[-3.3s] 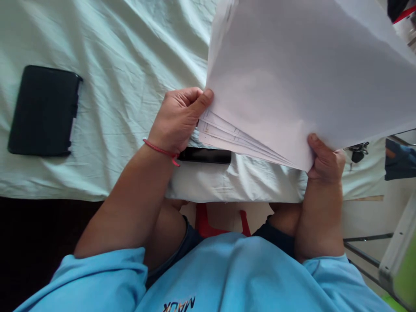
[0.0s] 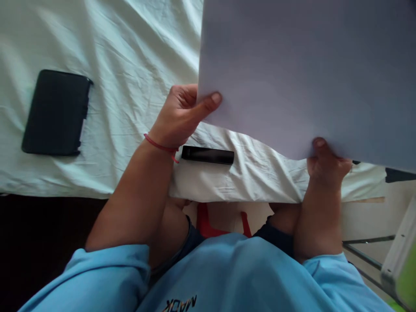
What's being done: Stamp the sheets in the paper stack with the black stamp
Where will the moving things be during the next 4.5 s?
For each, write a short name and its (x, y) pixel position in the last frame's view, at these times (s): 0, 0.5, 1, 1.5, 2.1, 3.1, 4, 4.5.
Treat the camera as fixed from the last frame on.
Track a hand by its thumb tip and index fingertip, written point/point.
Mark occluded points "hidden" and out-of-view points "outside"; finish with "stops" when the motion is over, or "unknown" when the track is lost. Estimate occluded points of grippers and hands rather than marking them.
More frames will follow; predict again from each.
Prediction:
stack of white paper sheets: (300, 74) (280, 97) (291, 87) (311, 73) (300, 84) (294, 121) (295, 128) (296, 131)
left hand: (222, 96)/(218, 106) (227, 99)/(217, 98) (230, 104)/(222, 109) (241, 108)/(214, 128) (238, 128)/(211, 130) (223, 138)/(221, 129) (226, 154)/(218, 150) (225, 155)/(212, 151)

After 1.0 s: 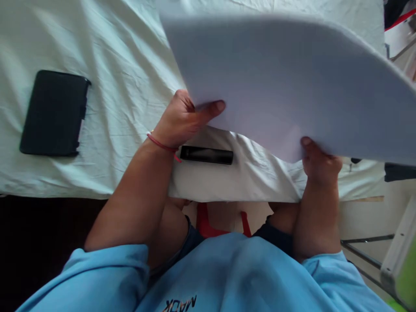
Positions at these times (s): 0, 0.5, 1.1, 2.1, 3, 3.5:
stack of white paper sheets: (289, 87) (309, 73) (299, 84) (293, 120) (294, 128) (295, 131)
left hand: (228, 104)/(220, 109) (239, 108)/(213, 128) (236, 128)/(210, 130) (222, 138)/(220, 129) (225, 154)/(217, 150) (224, 155)/(212, 151)
right hand: (305, 139)/(319, 134) (316, 137)/(327, 134) (312, 133)/(320, 130) (301, 146)/(308, 140) (306, 151)/(314, 147) (306, 153)/(314, 150)

